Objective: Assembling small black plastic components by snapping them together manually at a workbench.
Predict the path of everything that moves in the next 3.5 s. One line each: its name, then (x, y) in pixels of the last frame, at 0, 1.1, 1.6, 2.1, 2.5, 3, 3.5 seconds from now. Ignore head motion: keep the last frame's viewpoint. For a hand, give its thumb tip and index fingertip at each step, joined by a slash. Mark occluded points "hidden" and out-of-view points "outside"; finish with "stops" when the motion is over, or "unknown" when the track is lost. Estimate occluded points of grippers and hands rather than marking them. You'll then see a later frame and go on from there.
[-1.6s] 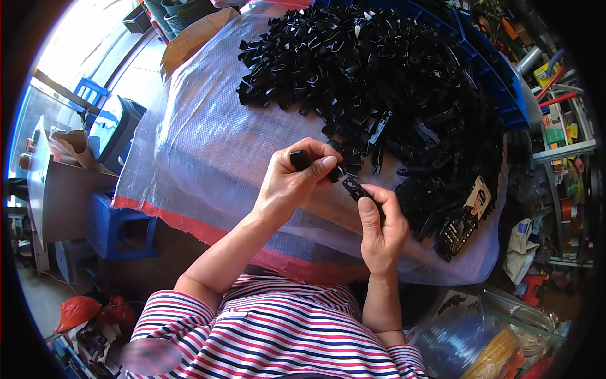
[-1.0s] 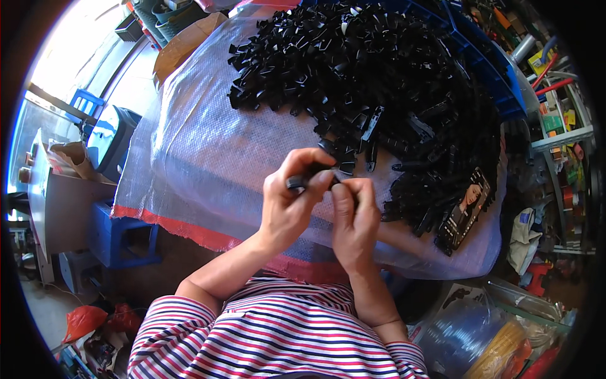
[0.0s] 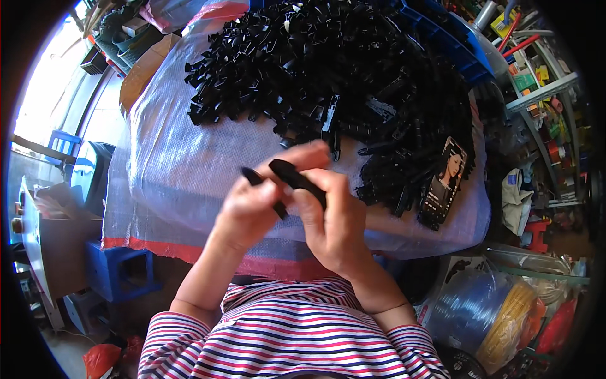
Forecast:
bunch of assembled black plastic clips: (258, 183) (269, 163) (270, 168) (272, 163) (262, 150) (261, 158) (268, 177)
long black plastic clip body: hidden (323, 168) (309, 195) (318, 180) (339, 169) (318, 174) (310, 176)
small black plastic cap: hidden (295, 157) (296, 175) (306, 173) (300, 158) (299, 165) hidden
left hand: (272, 187)/(312, 147) (287, 163)/(293, 150) (289, 174)/(292, 149) (300, 157)/(306, 157) (289, 144)/(292, 144) (295, 152)/(295, 150) (296, 165)/(294, 161)
right hand: (293, 193)/(304, 176) (334, 171)/(335, 153) (298, 188)/(302, 158) (303, 183)/(313, 159) (343, 179)/(357, 161) (325, 183)/(324, 173) (317, 183)/(317, 182)

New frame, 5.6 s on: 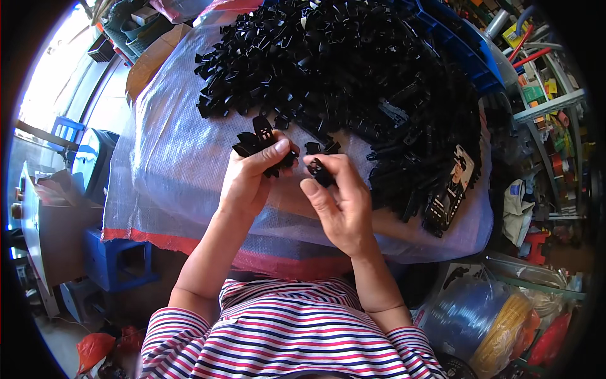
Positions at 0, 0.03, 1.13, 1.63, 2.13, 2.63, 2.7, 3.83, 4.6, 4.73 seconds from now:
bunch of assembled black plastic clips: (259, 144) (258, 144) (261, 161) (278, 161) (355, 165) (467, 64) (472, 40) hidden hidden hidden
long black plastic clip body: (320, 172) (324, 172) (297, 175) hidden hidden hidden hidden hidden hidden hidden
long black plastic clip body: hidden hidden hidden hidden hidden hidden hidden (341, 176) (316, 178) (310, 181)
small black plastic cap: hidden hidden hidden hidden hidden hidden hidden (290, 156) (304, 170) hidden
left hand: (285, 144)/(285, 143) (285, 143)/(285, 142) (290, 161)/(286, 156) (291, 159)/(304, 146) (351, 201)/(347, 158) (275, 133)/(281, 121) (276, 133)/(282, 122) (283, 140)/(288, 148) (300, 155)/(304, 161) (295, 162)/(300, 164)
right hand: (301, 181)/(314, 159) (307, 182)/(318, 158) (306, 175)/(306, 177) (280, 200)/(298, 152) (343, 179)/(358, 145) (478, 53)/(459, 53) (480, 29)/(468, 32) (340, 199)/(351, 179) (331, 189)/(332, 187) (320, 188)/(322, 186)

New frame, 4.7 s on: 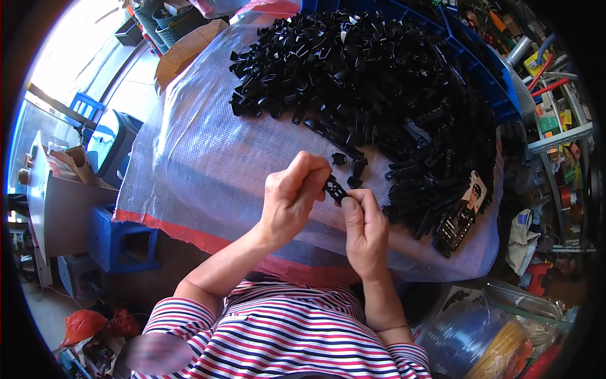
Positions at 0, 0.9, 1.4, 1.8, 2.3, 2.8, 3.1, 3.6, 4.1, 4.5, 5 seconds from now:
long black plastic clip body: (336, 190) (313, 160) (300, 143) (298, 147) (300, 152) (289, 167) (253, 141) hidden hidden hidden hidden
long black plastic clip body: hidden (357, 153) (359, 171) (351, 181) (346, 179) (329, 171) (265, 125) hidden hidden hidden hidden
bunch of assembled black plastic clips: hidden hidden hidden hidden hidden hidden hidden (273, 111) (270, 131) (278, 143) (286, 153)
long black plastic clip body: hidden hidden hidden hidden hidden hidden hidden (323, 165) (362, 188) (357, 174) (349, 202)
small black plastic cap: hidden hidden (339, 158) (333, 162) (334, 170) hidden hidden hidden hidden hidden hidden
small black plastic cap: hidden hidden hidden hidden hidden hidden hidden hidden (286, 139) (292, 157) (311, 167)
left hand: (324, 170)/(329, 173) (307, 140)/(322, 122) (330, 150)/(340, 147) (326, 150)/(338, 151) (333, 156)/(337, 158) (320, 161)/(326, 158) (239, 116)/(263, 108) (269, 117)/(275, 99) (277, 135)/(274, 122) (285, 150)/(287, 132) (307, 164)/(306, 156)
right hand: (345, 198)/(346, 196) (359, 160)/(365, 148) (360, 180)/(365, 162) (354, 192)/(356, 183) (358, 191)/(357, 188) (333, 175)/(333, 179) (309, 110)/(308, 107) (331, 171)/(330, 160) (363, 194)/(369, 189) (358, 180)/(359, 174) (334, 205)/(345, 185)

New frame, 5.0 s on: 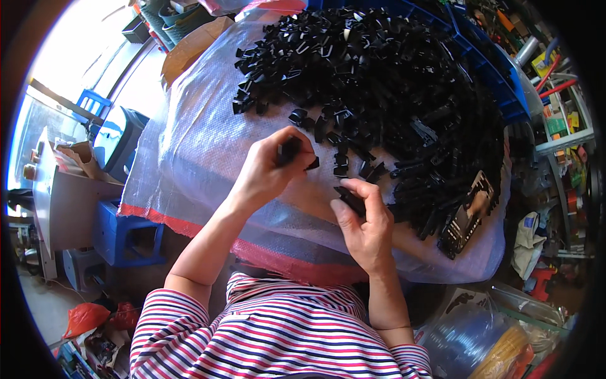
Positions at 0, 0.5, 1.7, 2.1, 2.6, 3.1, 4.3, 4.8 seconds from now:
bunch of assembled black plastic clips: (288, 150) (304, 169) (300, 162) (300, 162) (276, 157) (242, 115) (297, 137) (296, 152)
long black plastic clip body: (351, 200) (353, 195) (349, 187) (349, 186) hidden hidden hidden hidden
long black plastic clip body: hidden hidden hidden hidden hidden (314, 108) (342, 189) (343, 201)
small black plastic cap: (312, 164) hidden (335, 174) (334, 174) hidden hidden hidden hidden
small black plastic cap: hidden hidden hidden hidden hidden hidden (310, 165) (333, 174)
left hand: (309, 161)/(307, 153) (331, 177)/(334, 172) (333, 164)/(330, 162) (332, 160)/(330, 162) (286, 144)/(305, 142) (262, 123)/(260, 121) (311, 146)/(306, 130) (326, 166)/(324, 156)
right hand: (336, 202)/(347, 183) (338, 192)/(349, 177) (354, 195)/(352, 188) (355, 194)/(353, 188) (309, 155)/(316, 159) (321, 116)/(327, 104) (330, 192)/(344, 180) (334, 188)/(344, 169)

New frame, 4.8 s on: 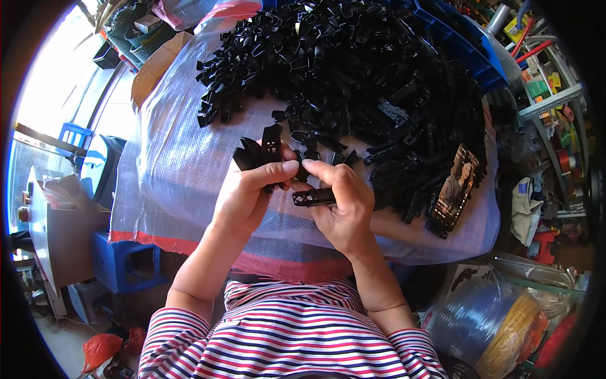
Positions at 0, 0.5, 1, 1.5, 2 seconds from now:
bunch of assembled black plastic clips: (259, 155) (266, 159) (265, 159) (256, 153) (256, 168)
long black plastic clip body: (314, 197) (328, 185) (330, 172) (317, 182) (305, 182)
left hand: (291, 165)/(289, 155) (296, 166)/(297, 155) (300, 165)/(293, 159) (284, 153)/(286, 153) (289, 164)/(281, 160)
right hand: (305, 185)/(309, 164) (304, 180)/(312, 161) (306, 174)/(317, 167) (319, 190)/(321, 177) (313, 188)/(313, 182)

